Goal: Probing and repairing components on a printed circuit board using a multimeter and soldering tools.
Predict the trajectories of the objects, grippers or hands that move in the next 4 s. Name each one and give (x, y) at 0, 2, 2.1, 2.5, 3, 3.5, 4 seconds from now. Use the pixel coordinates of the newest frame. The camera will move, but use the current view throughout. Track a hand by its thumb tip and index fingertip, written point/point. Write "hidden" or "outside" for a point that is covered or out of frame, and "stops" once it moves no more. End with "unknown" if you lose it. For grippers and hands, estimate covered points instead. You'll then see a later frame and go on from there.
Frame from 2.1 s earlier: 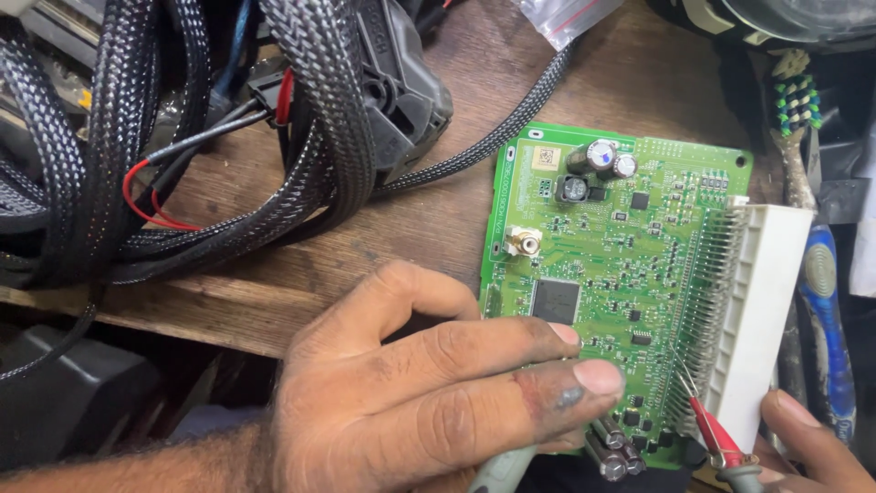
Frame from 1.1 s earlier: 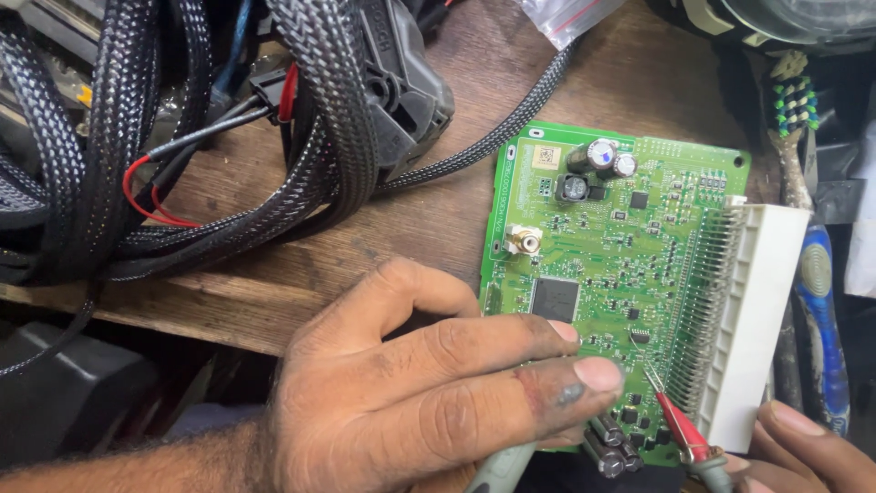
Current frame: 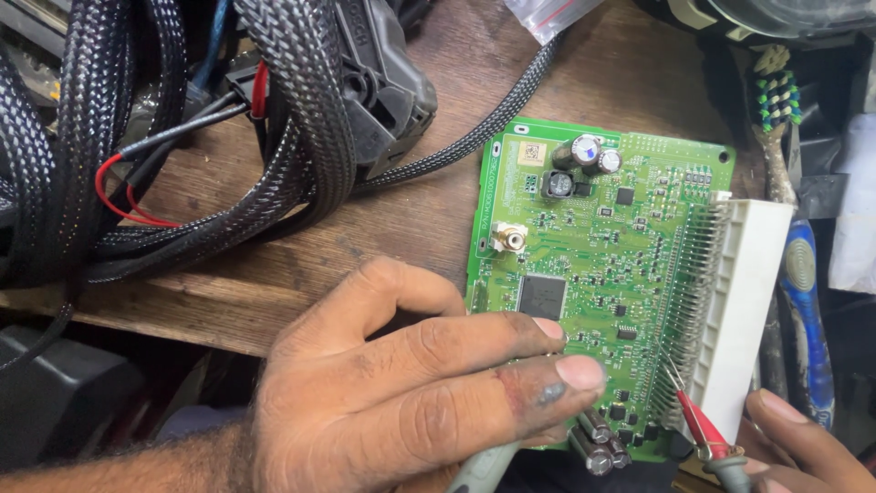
multimeter probe with red clip tip: (708, 435) hidden hidden (725, 438) (734, 444) (733, 454) (712, 452)
grey multimeter probe with black lead: (485, 468) (543, 416) (545, 429) (591, 429) (575, 406) (551, 403) (547, 408)
left hand: (559, 422)/(580, 374) (596, 391)/(640, 320) (606, 404)/(654, 310) (570, 362)/(664, 304) (551, 330)/(654, 278) (599, 358)/(647, 276) (607, 372)/(654, 283)

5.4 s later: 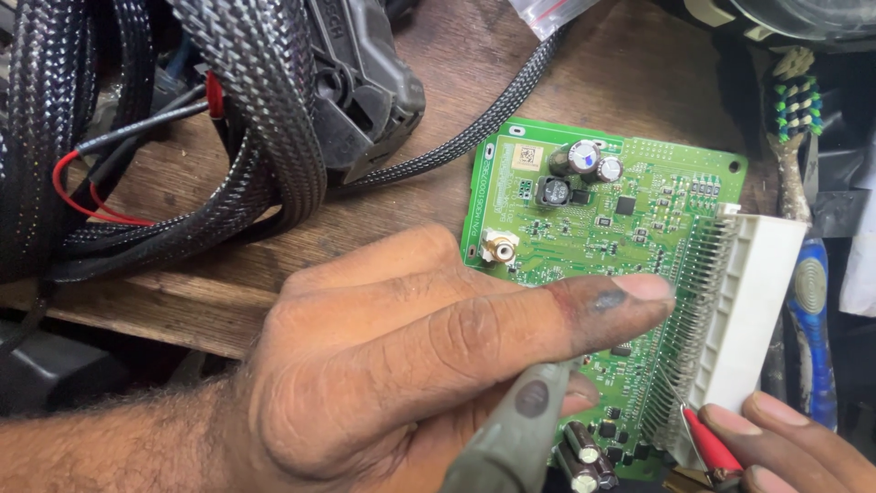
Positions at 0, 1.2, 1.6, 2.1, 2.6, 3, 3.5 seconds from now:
multimeter probe with red clip tip: (714, 451) (689, 460) (686, 449) (694, 451) (694, 451) (697, 453) (709, 455)
grey multimeter probe with black lead: (515, 433) (530, 437) (545, 441) (514, 441) stops
left hand: (579, 401)/(629, 300) (492, 357)/(611, 309) (501, 367)/(597, 328) (499, 357)/(607, 317) (548, 393)/(620, 312) (549, 387)/(613, 315) (513, 358)/(605, 318)

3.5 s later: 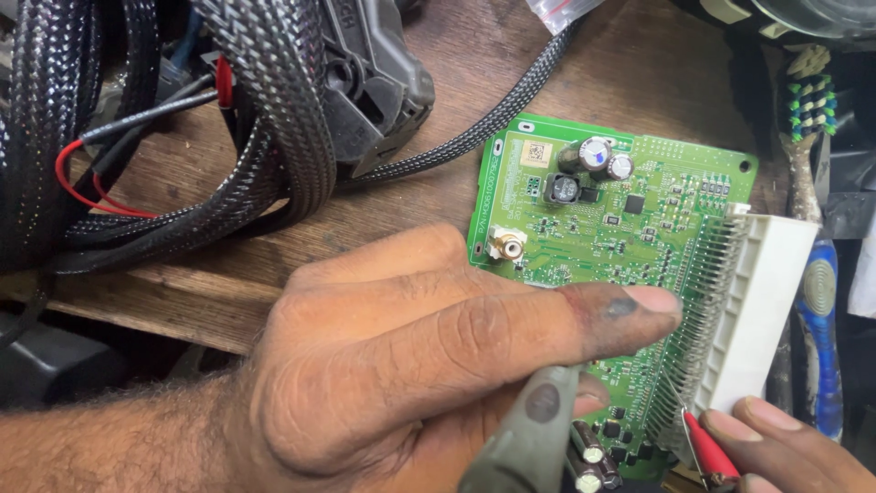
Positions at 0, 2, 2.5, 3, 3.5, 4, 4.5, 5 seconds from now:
left hand: (531, 352)/(631, 312) (500, 352)/(636, 317) (566, 373)/(650, 311) (587, 413)/(650, 312) (570, 391)/(652, 309) (529, 360)/(633, 318) (530, 354)/(639, 318) (539, 374)/(629, 313)

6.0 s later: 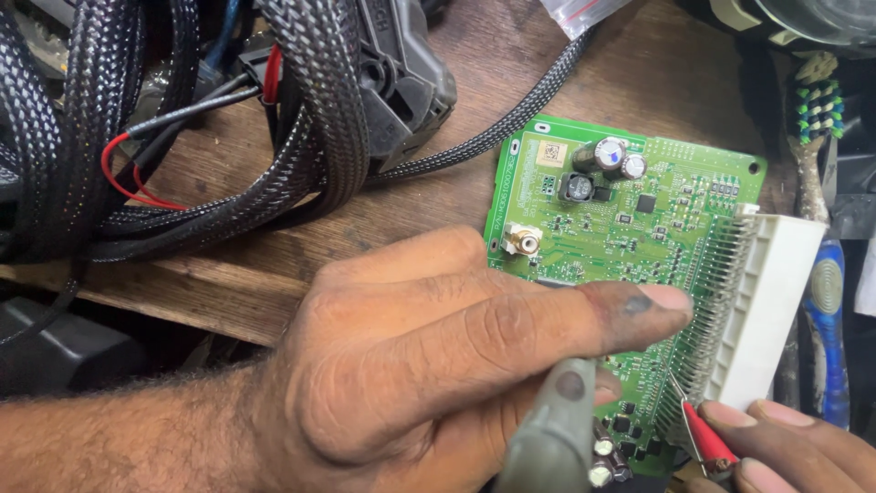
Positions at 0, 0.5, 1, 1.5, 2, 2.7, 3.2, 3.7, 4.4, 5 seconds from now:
multimeter probe with red clip tip: (710, 441) (710, 440) (707, 441) (709, 439) (712, 442) (689, 454) (675, 448) stops
grey multimeter probe with black lead: (557, 427) (556, 427) (548, 427) (562, 434) (545, 426) (568, 434) (579, 437) (563, 433) (584, 438) (590, 441)
left hand: (527, 353)/(640, 306) (514, 347)/(631, 313) (534, 352)/(630, 315) (554, 360)/(636, 323) (558, 382)/(646, 313) (550, 372)/(642, 318) (538, 375)/(629, 333) (529, 369)/(626, 326) (547, 370)/(645, 332) (553, 366)/(647, 338)
right hand: (758, 453)/(724, 418) (755, 451)/(724, 416) (750, 450)/(719, 414) (754, 451)/(720, 418) (758, 450)/(723, 418) (717, 463)/(716, 445) (719, 450)/(710, 431) (715, 458)/(720, 435) (712, 459)/(719, 433) (720, 463)/(721, 438)

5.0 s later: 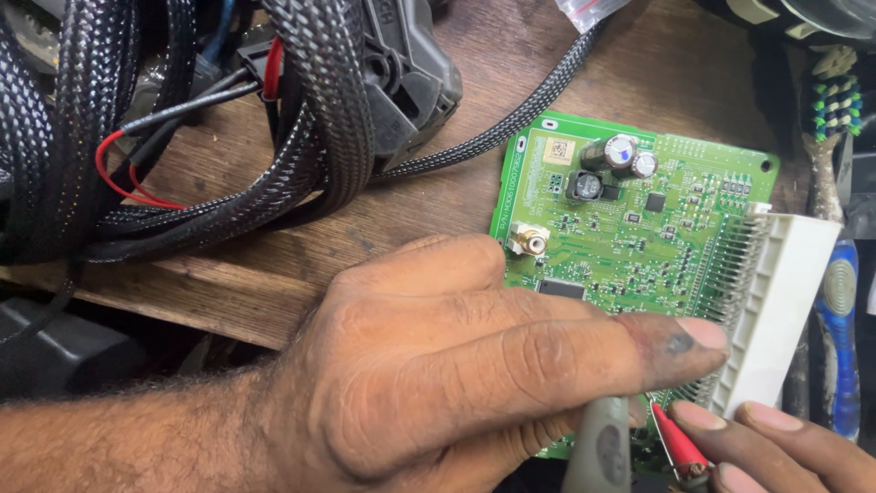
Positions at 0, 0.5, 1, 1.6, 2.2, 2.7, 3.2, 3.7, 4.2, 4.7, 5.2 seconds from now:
multimeter probe with red clip tip: (683, 446) (696, 451) (712, 450) (717, 450) (715, 450) (712, 453) (717, 452) (724, 452) stops
grey multimeter probe with black lead: (602, 455) (596, 454) (593, 453) stops
left hand: (563, 374)/(663, 349) (562, 375)/(662, 355) (559, 370)/(666, 348) (548, 364)/(665, 346) (543, 361)/(669, 344) (543, 360)/(679, 346) (543, 361)/(684, 343) (550, 362)/(686, 341) (549, 361)/(688, 343) (566, 375)/(691, 345) (557, 372)/(680, 351)
right hand: (724, 464)/(727, 440) (744, 460)/(716, 431) (759, 460)/(728, 427) (766, 460)/(736, 424) (762, 463)/(733, 426) (758, 465)/(728, 428) (765, 464)/(736, 424) (774, 465)/(740, 429) (776, 465)/(743, 429) (768, 458)/(744, 419) (769, 458)/(737, 418)

